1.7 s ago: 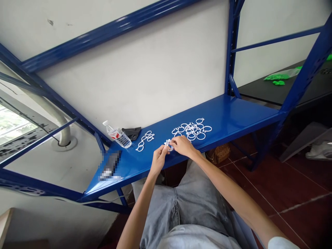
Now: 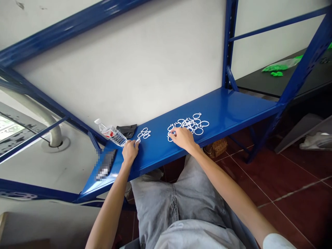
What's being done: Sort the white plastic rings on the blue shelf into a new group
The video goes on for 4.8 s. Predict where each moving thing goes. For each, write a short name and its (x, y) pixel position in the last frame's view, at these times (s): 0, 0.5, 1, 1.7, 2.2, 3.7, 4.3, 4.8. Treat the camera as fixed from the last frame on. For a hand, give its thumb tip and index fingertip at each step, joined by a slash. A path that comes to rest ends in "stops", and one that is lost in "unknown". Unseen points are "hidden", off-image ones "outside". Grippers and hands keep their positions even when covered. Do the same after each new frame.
white plastic ring: (137, 142) (153, 139) (155, 145) (161, 144) (167, 141) (186, 123) (183, 122) (178, 126)
left hand: (139, 142)/(138, 143) (157, 140)/(160, 142) (153, 140)/(157, 140) (160, 137)/(163, 133) (171, 145)/(171, 144) (145, 135)/(145, 133) (148, 138)/(148, 139) (143, 143)/(148, 142)
right hand: (171, 133)/(170, 133) (158, 143)/(157, 141) (158, 142)/(158, 143) (165, 144)/(160, 143) (171, 139)/(168, 143) (186, 123)/(184, 125) (182, 123)/(179, 125) (178, 127)/(176, 130)

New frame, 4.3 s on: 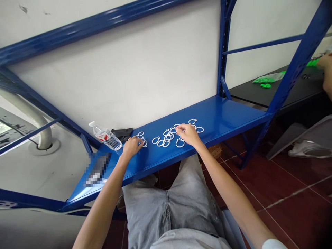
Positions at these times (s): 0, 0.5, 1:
white plastic ring: (177, 128) (173, 131) (172, 133)
left hand: (143, 142)/(143, 143) (138, 147)/(142, 146) (146, 147)/(146, 149)
right hand: (177, 129)/(174, 131) (173, 132)/(172, 135) (171, 135)/(168, 137)

